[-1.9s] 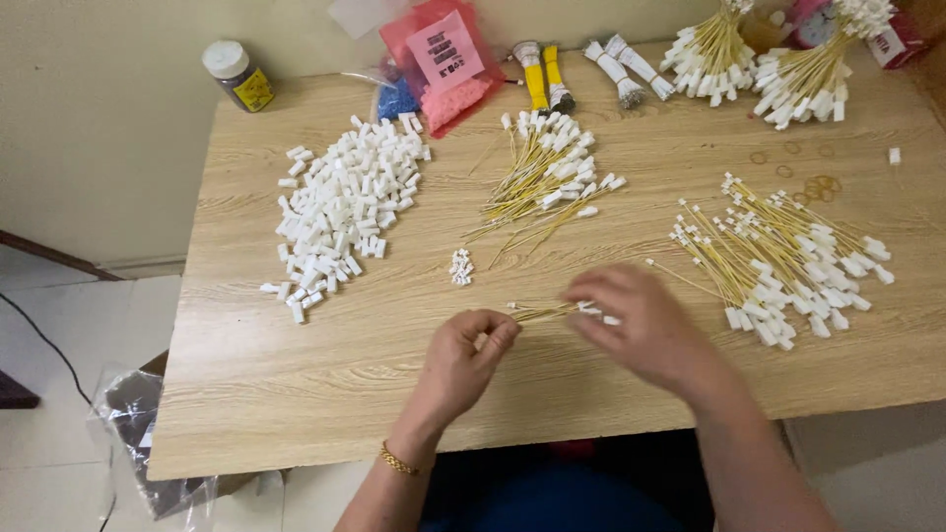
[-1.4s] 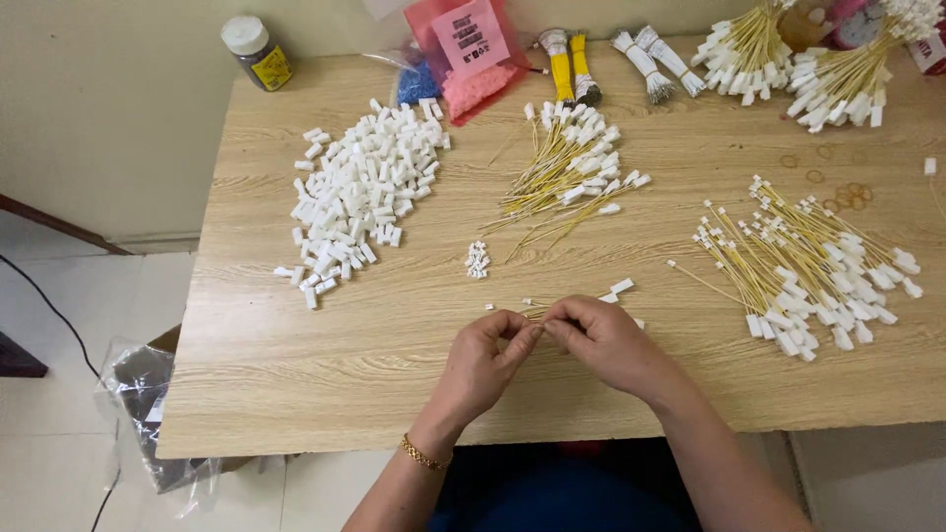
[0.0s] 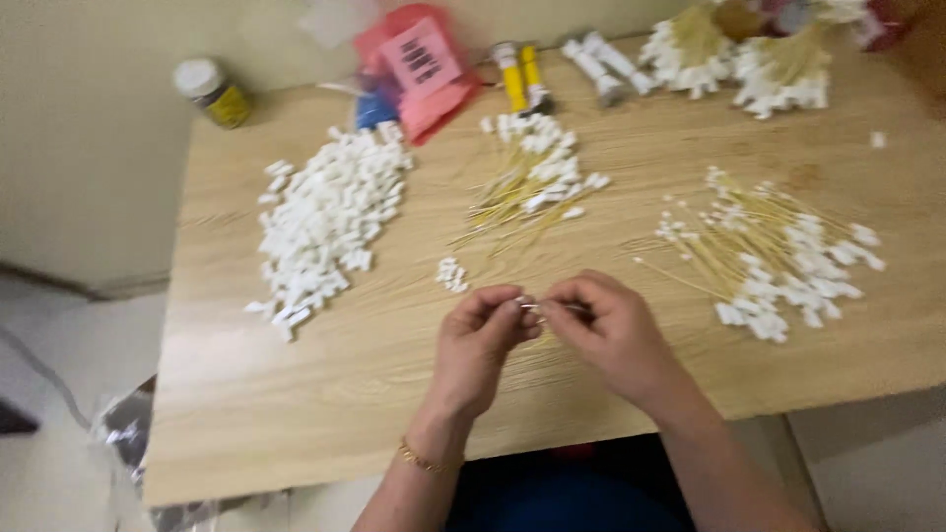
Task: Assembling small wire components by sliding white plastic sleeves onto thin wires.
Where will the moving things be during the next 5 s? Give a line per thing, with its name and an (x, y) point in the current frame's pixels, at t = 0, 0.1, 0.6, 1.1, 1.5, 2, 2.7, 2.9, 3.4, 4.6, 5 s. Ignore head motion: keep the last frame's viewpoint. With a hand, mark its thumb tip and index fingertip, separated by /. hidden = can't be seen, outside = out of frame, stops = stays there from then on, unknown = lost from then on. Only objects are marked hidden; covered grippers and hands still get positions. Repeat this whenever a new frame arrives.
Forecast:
yellow and white wires with white plug: (571, 306) (569, 309) (570, 308) (572, 309) (572, 308) (570, 308) (570, 306) (572, 303) (569, 310) (568, 310) (541, 300)

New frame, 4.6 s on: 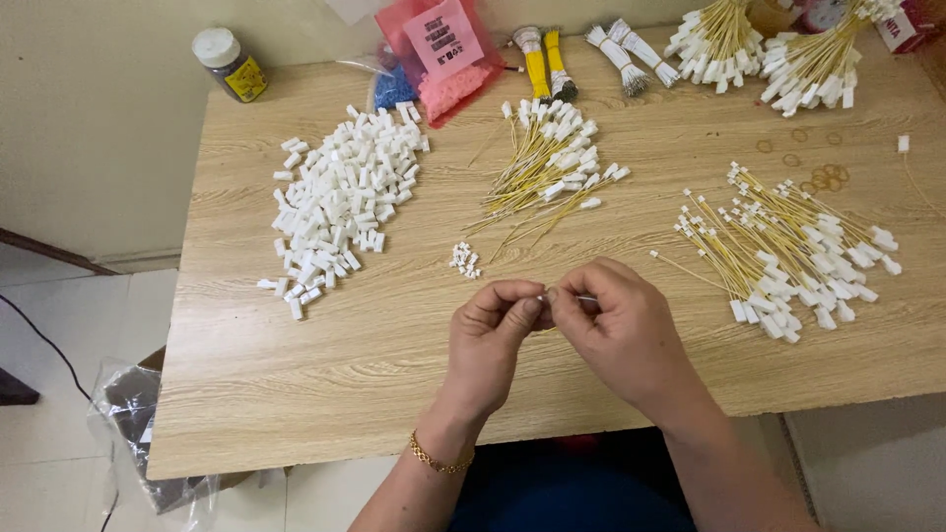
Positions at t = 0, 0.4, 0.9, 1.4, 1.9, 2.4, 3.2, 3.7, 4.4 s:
yellow and white wires with white plug: (584, 299) (557, 288) (570, 295) (576, 297) (576, 295) (569, 295) (553, 286) (551, 279) hidden
yellow and white wires with white plug: (559, 217) (559, 217) (559, 217) (559, 217) (559, 217) (559, 217) (559, 217) (558, 216) (567, 279)
small white plastic connector: (541, 297) (521, 286) (527, 291) (531, 293) (532, 293) (530, 292) (524, 286) (513, 297) hidden
left hand: (534, 299)/(537, 288) (516, 290)/(520, 279) (517, 294)/(521, 284) (525, 296)/(529, 285) (526, 297)/(530, 288) (520, 295)/(525, 286) (518, 290)/(521, 281) (501, 305)/(500, 296) (558, 283)/(562, 276)
right hand: (557, 292)/(563, 303) (571, 282)/(553, 279) (550, 296)/(555, 304) (557, 292)/(567, 308) (553, 286)/(563, 303) (547, 290)/(555, 299) (535, 281)/(543, 286) (585, 206)/(594, 195) (578, 284)/(575, 281)

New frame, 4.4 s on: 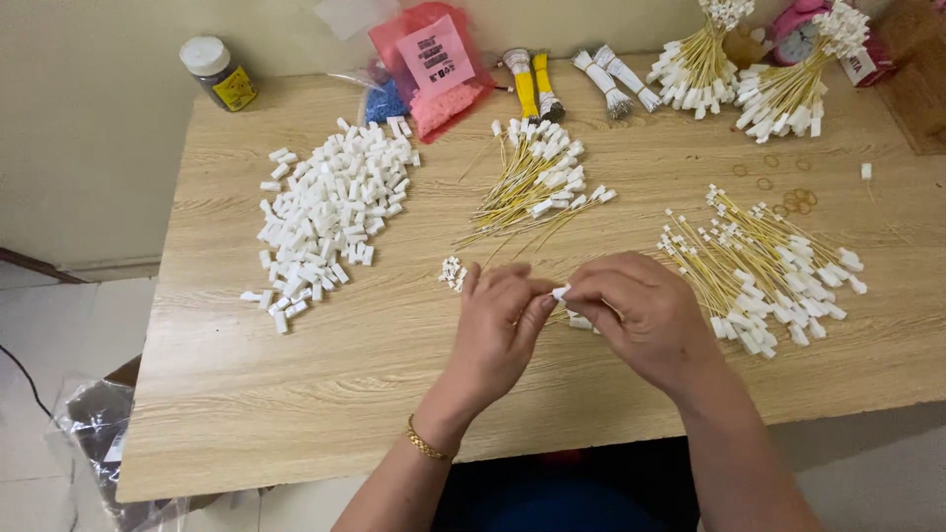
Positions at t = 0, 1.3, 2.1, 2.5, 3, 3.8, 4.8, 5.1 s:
yellow and white wires with white plug: (560, 294) (518, 305) (558, 300) (572, 309) (568, 312) (564, 313) (536, 302) (540, 305)
small white plastic connector: hidden hidden (497, 294) (520, 305) (520, 310) (518, 309) (505, 300) (507, 301)
left hand: (550, 298)/(554, 291) (503, 319)/(486, 304) (494, 291)/(493, 282) (512, 306)/(519, 294) (512, 312)/(519, 299) (511, 312)/(517, 299) (495, 299)/(502, 292) (498, 301)/(505, 294)
right hand: (570, 300)/(568, 296) (534, 304)/(535, 312) (538, 300)/(537, 296) (544, 305)/(546, 312) (543, 310)/(547, 322) (540, 308)/(545, 323) (540, 315)/(526, 319) (532, 307)/(519, 309)

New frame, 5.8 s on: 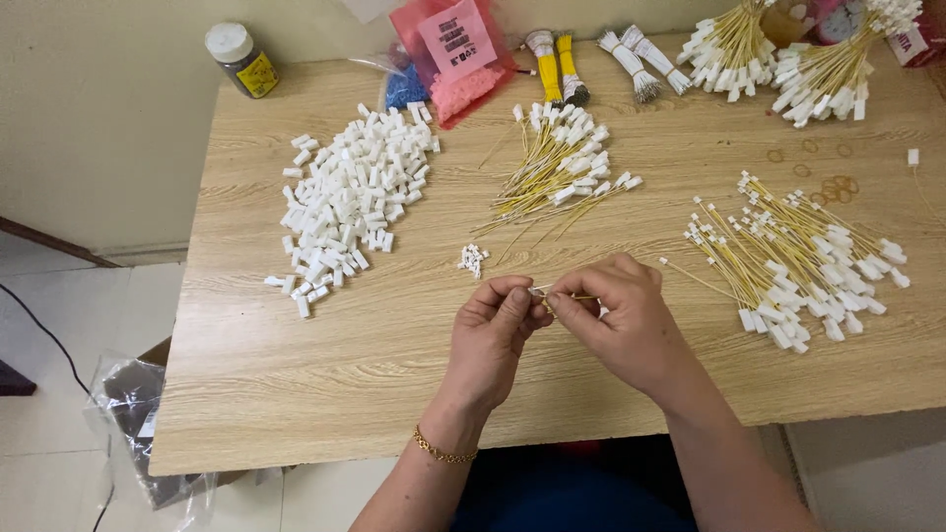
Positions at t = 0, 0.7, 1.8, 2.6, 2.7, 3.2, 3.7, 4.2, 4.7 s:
yellow and white wires with white plug: hidden hidden hidden (559, 214) (558, 218) (573, 247) (587, 272) (550, 328) (567, 302)
yellow and white wires with white plug: hidden hidden hidden hidden (553, 222) (566, 230) (586, 243) stops
yellow and white wires with white plug: hidden hidden hidden hidden (565, 232) (576, 240) (589, 250) stops
left hand: (522, 291)/(527, 283) (529, 293)/(534, 286) (519, 294)/(523, 292) (509, 310)/(512, 302) (510, 305)/(510, 294) (571, 284)/(560, 247) (519, 297)/(528, 301) (532, 333)/(535, 342) (491, 289)/(468, 277)
right hand: (550, 297)/(550, 304) (558, 298)/(566, 314) (576, 247)/(579, 252) (598, 209)/(592, 200) (600, 214)/(597, 216) (598, 258)/(583, 250) (661, 263)/(648, 250) (541, 327)/(542, 335) (553, 301)/(556, 303)

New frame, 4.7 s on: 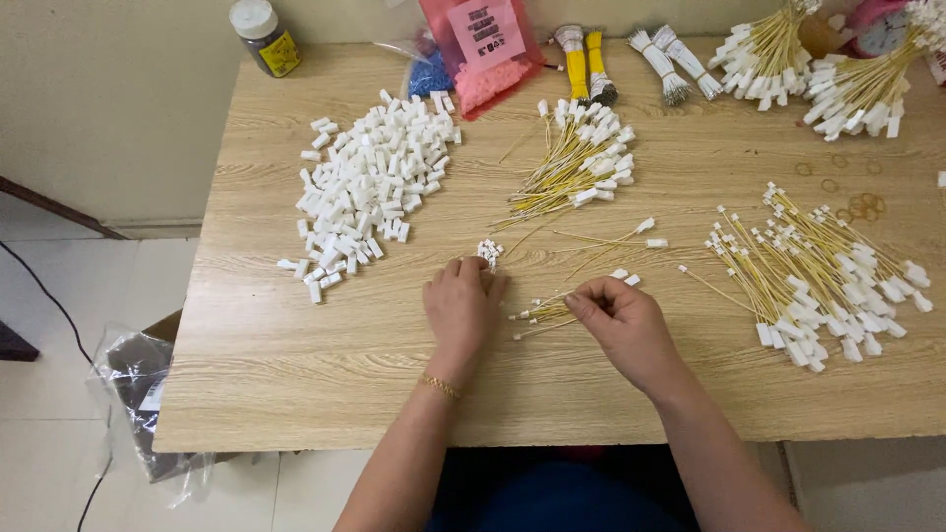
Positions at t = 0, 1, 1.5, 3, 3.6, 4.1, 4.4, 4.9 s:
yellow and white wires with white plug: (585, 301) (610, 304) (603, 309) (605, 313) (589, 307) stops
left hand: (507, 283)/(484, 270) (542, 283)/(556, 278) (540, 289)/(555, 285) (550, 293)/(564, 287) (538, 286)/(546, 280) stops
right hand: (571, 299)/(574, 301) (588, 300)/(593, 301) (583, 293)/(587, 302) (586, 287)/(585, 304) (571, 307)/(568, 301) (574, 303)/(581, 310) (584, 299)/(588, 314) (591, 295)/(592, 312)

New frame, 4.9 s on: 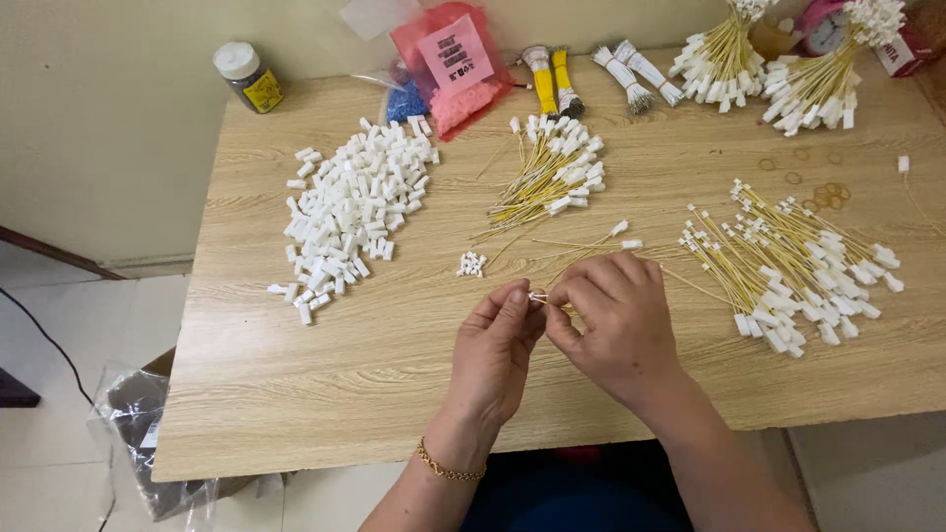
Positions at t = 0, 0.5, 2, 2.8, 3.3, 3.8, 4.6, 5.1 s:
yellow and white wires with white plug: (582, 245) (582, 245) (590, 300) (554, 308) (576, 299) (579, 299) stops
left hand: (518, 296)/(523, 286) (524, 297)/(527, 286) (581, 305)/(580, 302) (536, 314)/(537, 320) (491, 284)/(470, 278) (493, 276)/(489, 273) (516, 287)/(528, 282) (526, 283)/(540, 280)
right hand: (558, 294)/(558, 310) (550, 293)/(556, 303) (604, 303)/(597, 285) (551, 315)/(549, 322) (557, 303)/(559, 304) (554, 299)/(556, 299) (555, 298)/(556, 300) (558, 295)/(566, 305)

